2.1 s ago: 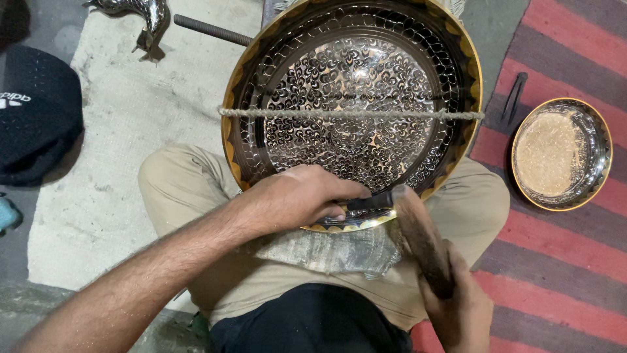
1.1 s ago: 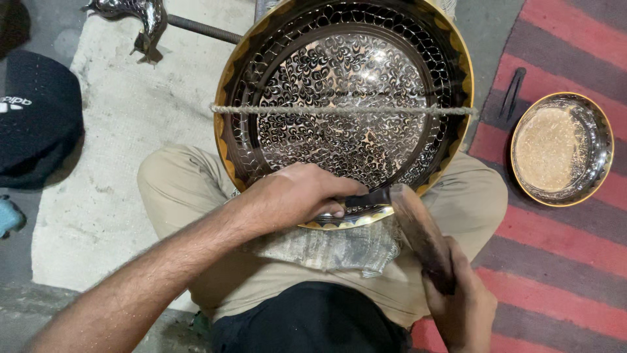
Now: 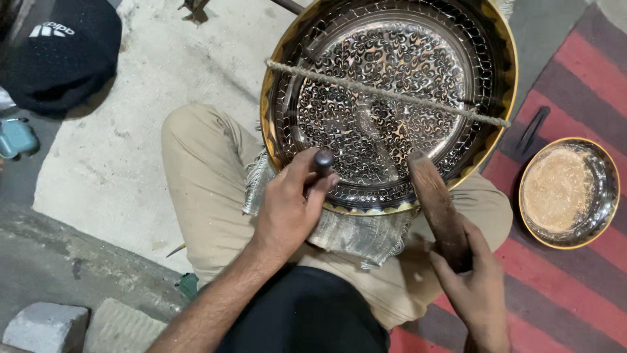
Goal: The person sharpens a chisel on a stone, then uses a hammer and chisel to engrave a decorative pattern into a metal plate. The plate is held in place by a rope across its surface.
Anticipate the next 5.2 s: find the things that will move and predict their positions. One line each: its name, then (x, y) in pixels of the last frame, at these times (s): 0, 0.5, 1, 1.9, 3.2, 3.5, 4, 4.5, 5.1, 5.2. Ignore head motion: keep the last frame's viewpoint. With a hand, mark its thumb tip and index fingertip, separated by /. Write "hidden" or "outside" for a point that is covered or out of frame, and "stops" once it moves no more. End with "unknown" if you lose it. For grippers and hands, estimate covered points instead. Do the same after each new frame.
wooden mallet stick: (440, 212) (444, 152) (426, 133) (508, 79) (434, 120) (424, 136) (424, 139) (502, 106) (426, 144) (411, 150)
left hand: (335, 178)/(320, 150) (335, 172)/(325, 140) (333, 174)/(317, 142) (329, 177)/(315, 139) (323, 171)/(315, 135) (322, 173)/(314, 136) (326, 175)/(311, 148) (333, 180)/(322, 150) stops
right hand: (431, 252)/(452, 215) (483, 182)/(485, 134) (488, 157)/(473, 107) (468, 154)/(486, 93) (460, 172)/(467, 92) (488, 167)/(471, 108) (510, 142)/(472, 102) (485, 165)/(502, 101) (467, 173)/(453, 114) (489, 160)/(454, 114)

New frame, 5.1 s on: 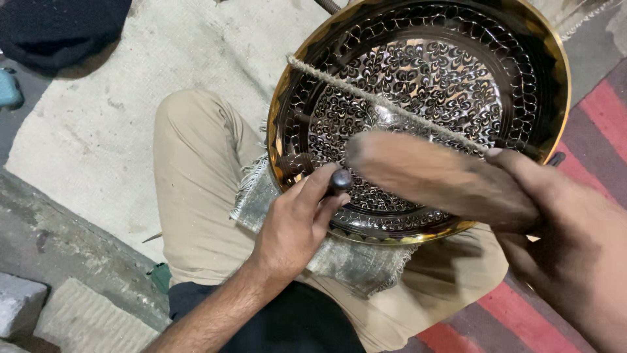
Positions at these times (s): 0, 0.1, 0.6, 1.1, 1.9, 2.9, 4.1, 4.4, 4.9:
wooden mallet stick: (451, 182) (432, 184) (431, 187) (444, 185) (455, 176) (436, 182) (472, 178) (459, 174) (452, 177)
left hand: (341, 199)/(336, 163) (339, 199)/(338, 162) (339, 201)/(339, 156) (340, 200)/(342, 158) (351, 205)/(348, 170) (344, 204)/(349, 165) (350, 201)/(344, 173) stops
right hand: (490, 221)/(487, 157) (514, 212)/(487, 157) (511, 217)/(490, 161) (518, 230)/(499, 163) (536, 214)/(513, 156) (512, 212)/(492, 157) (506, 228)/(506, 164) (536, 216)/(516, 160) (517, 210)/(513, 146)

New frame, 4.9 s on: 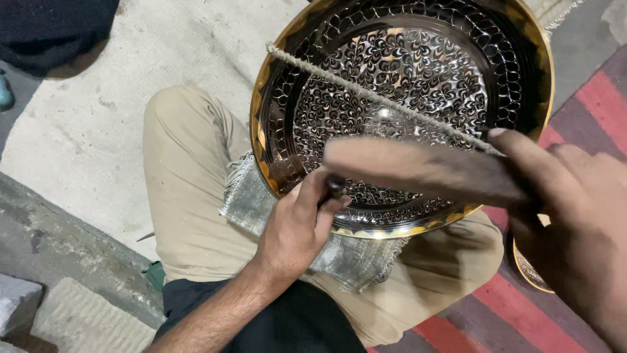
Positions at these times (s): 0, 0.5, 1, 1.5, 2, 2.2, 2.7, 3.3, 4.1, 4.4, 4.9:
wooden mallet stick: (436, 173) (417, 181) (450, 168) (461, 165) (457, 168) (431, 182) (519, 208) (455, 273) (447, 267) (430, 263) (461, 281)
dark metal chisel: (332, 187) (333, 192) (341, 183) (346, 181) (343, 180) (335, 193) (356, 162) (382, 205) (379, 208) (378, 210) (377, 212)
left hand: (337, 203)/(331, 169) (337, 199)/(336, 167) (341, 204)/(337, 159) (342, 198)/(342, 154) (345, 199)/(342, 163) (343, 199)/(333, 170) (349, 192)/(351, 149) (358, 220)/(396, 199) (356, 219)/(397, 199) (353, 217)/(388, 206) (353, 217)/(391, 203)
right hand: (502, 205)/(495, 139) (512, 198)/(475, 148) (498, 219)/(490, 149) (491, 219)/(496, 150) (553, 191)/(514, 140) (519, 200)/(491, 143) (497, 277)/(545, 232) (409, 293)/(449, 279) (411, 291)/(446, 270) (413, 296)/(448, 275) (413, 296)/(448, 283)

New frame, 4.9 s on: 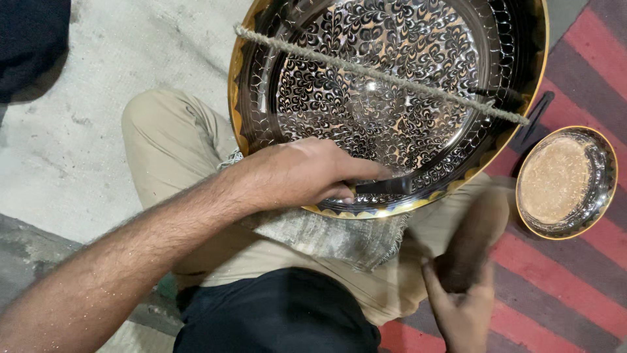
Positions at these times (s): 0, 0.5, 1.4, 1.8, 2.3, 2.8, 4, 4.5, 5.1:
wooden mallet stick: (472, 241) (443, 232) (489, 234) (440, 239) (498, 253) (449, 243) (470, 242) (441, 240) (437, 237)
left hand: (356, 195)/(394, 175) (354, 198)/(386, 176) (358, 203)/(388, 181) (359, 205)/(391, 182) (356, 204)/(389, 184) (359, 207)/(388, 186) (356, 211)/(384, 183) (353, 209)/(380, 188) (355, 213)/(383, 183)
right hand: (426, 264)/(459, 246) (438, 269)/(467, 239) (430, 258)/(456, 251) (428, 272)/(458, 245) (434, 266)/(468, 253) (440, 273)/(472, 248) (427, 265)/(464, 241) (425, 273)/(462, 250) (441, 273)/(468, 244)

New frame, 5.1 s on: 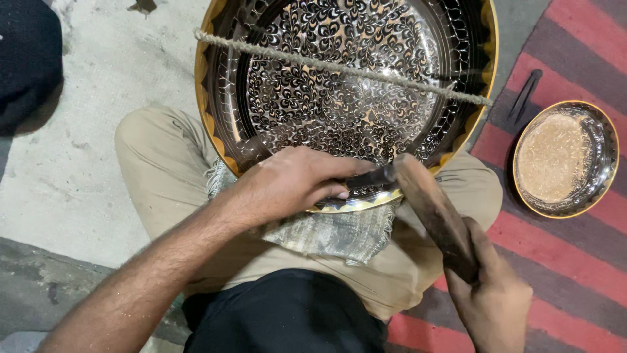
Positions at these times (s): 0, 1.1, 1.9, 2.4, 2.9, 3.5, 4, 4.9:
wooden mallet stick: (438, 218) (438, 203) (456, 211) (536, 214) (452, 226) (457, 197) (434, 212) (543, 229)
right hand: (446, 253)/(470, 220) (446, 242)/(468, 208) (446, 247)/(478, 217) (464, 246)/(507, 218) (416, 267)/(461, 236) (433, 233)/(464, 207) (440, 246)/(461, 221) (457, 241)/(489, 226)

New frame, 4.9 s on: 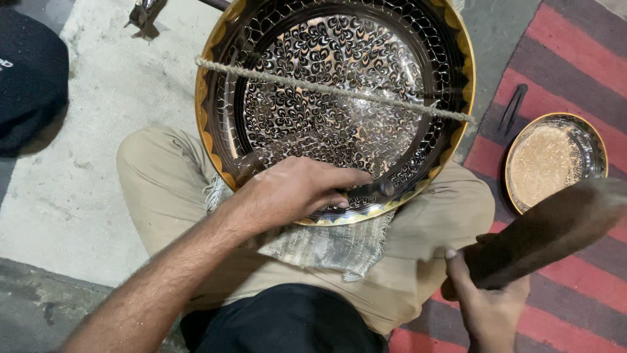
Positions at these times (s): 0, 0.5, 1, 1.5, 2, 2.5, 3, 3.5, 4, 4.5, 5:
wooden mallet stick: (539, 235) (434, 195) (426, 160) (445, 132) (449, 141) (438, 169) (447, 166) (417, 153) (407, 131) (401, 146) (412, 142)
dark metal chisel: (367, 190) (331, 175) (339, 169) (340, 169) (342, 168) (342, 170) (340, 171) (318, 176) stops
left hand: (349, 204)/(372, 179) (334, 194)/(328, 160) (336, 194)/(328, 156) (336, 195)/(332, 156) (336, 195)/(333, 157) (335, 194)/(334, 158) (335, 192)/(332, 156) (329, 190)/(312, 162) stops
right hand: (456, 250)/(486, 234) (450, 234)/(463, 200) (467, 196)/(474, 144) (450, 194)/(454, 145) (453, 195)/(459, 145) (470, 203)/(478, 165) (488, 205)/(488, 158) (477, 182)/(467, 136) (481, 157)/(455, 99) (471, 160)/(444, 106) (480, 170)/(457, 106)

